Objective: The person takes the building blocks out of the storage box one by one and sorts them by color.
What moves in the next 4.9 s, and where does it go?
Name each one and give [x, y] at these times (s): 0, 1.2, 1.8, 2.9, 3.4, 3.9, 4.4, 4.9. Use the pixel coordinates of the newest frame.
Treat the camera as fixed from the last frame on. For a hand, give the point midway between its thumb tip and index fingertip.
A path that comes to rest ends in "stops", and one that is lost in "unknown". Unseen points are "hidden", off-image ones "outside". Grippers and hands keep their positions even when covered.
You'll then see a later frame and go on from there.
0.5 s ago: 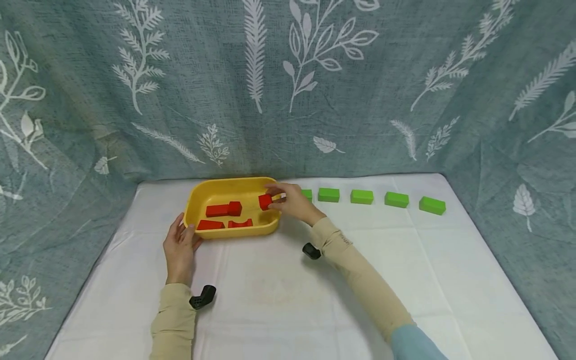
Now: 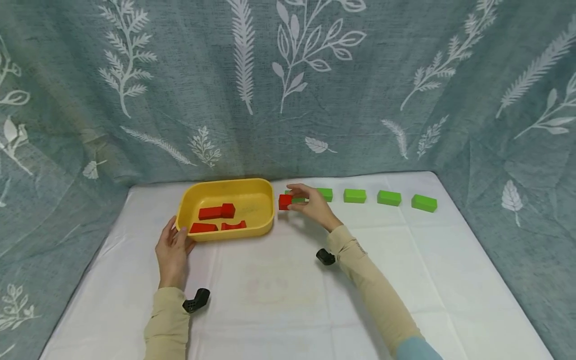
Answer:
small red cube block: [285, 202] [289, 219] stops
red arch block: [233, 226] [233, 226] [232, 225] [264, 205] [300, 206] [317, 213] stops
right hand: [276, 197] [253, 204] [230, 221] [260, 197] [294, 199] [311, 206] [312, 207] [284, 198]

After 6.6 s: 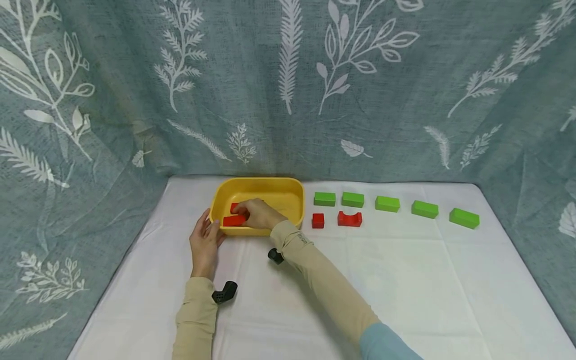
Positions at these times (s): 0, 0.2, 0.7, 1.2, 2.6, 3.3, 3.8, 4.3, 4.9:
thick red rectangular block: [234, 221] [235, 220] [256, 210] [284, 202] [386, 223] stops
small red cube block: [258, 207] [258, 207] [258, 207] [258, 207] [258, 207] [258, 207] [258, 207] [257, 207] [271, 199]
right hand: [228, 219] [230, 217] [250, 203] [280, 195] [378, 215] [328, 202] [272, 198] [248, 201] [261, 192]

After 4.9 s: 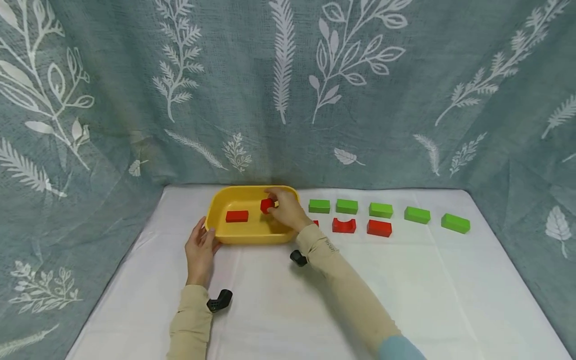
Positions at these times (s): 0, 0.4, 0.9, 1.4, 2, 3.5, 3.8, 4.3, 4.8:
small red cube block: [267, 206] [308, 202] [368, 211] [409, 221] [412, 230] stops
flat red rectangular block: [237, 216] [237, 216] [237, 216] [237, 216] [237, 216] [237, 216] [237, 216] [241, 217] [270, 207]
right hand: [257, 200] [297, 196] [355, 204] [397, 215] [401, 223] [236, 212] [233, 215] [237, 209] [267, 202]

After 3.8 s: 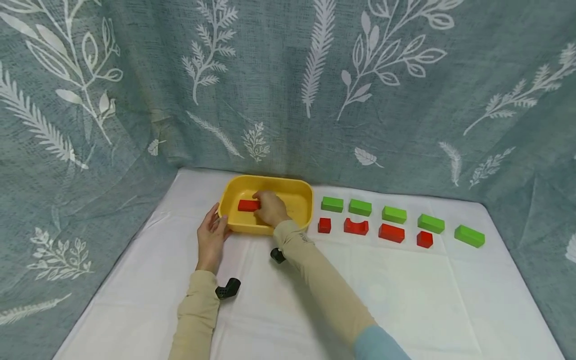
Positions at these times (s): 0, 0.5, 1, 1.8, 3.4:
flat red rectangular block: [249, 205] [253, 207] [284, 200] [362, 209] [457, 248]
right hand: [245, 204] [250, 198] [282, 194] [356, 203] unknown

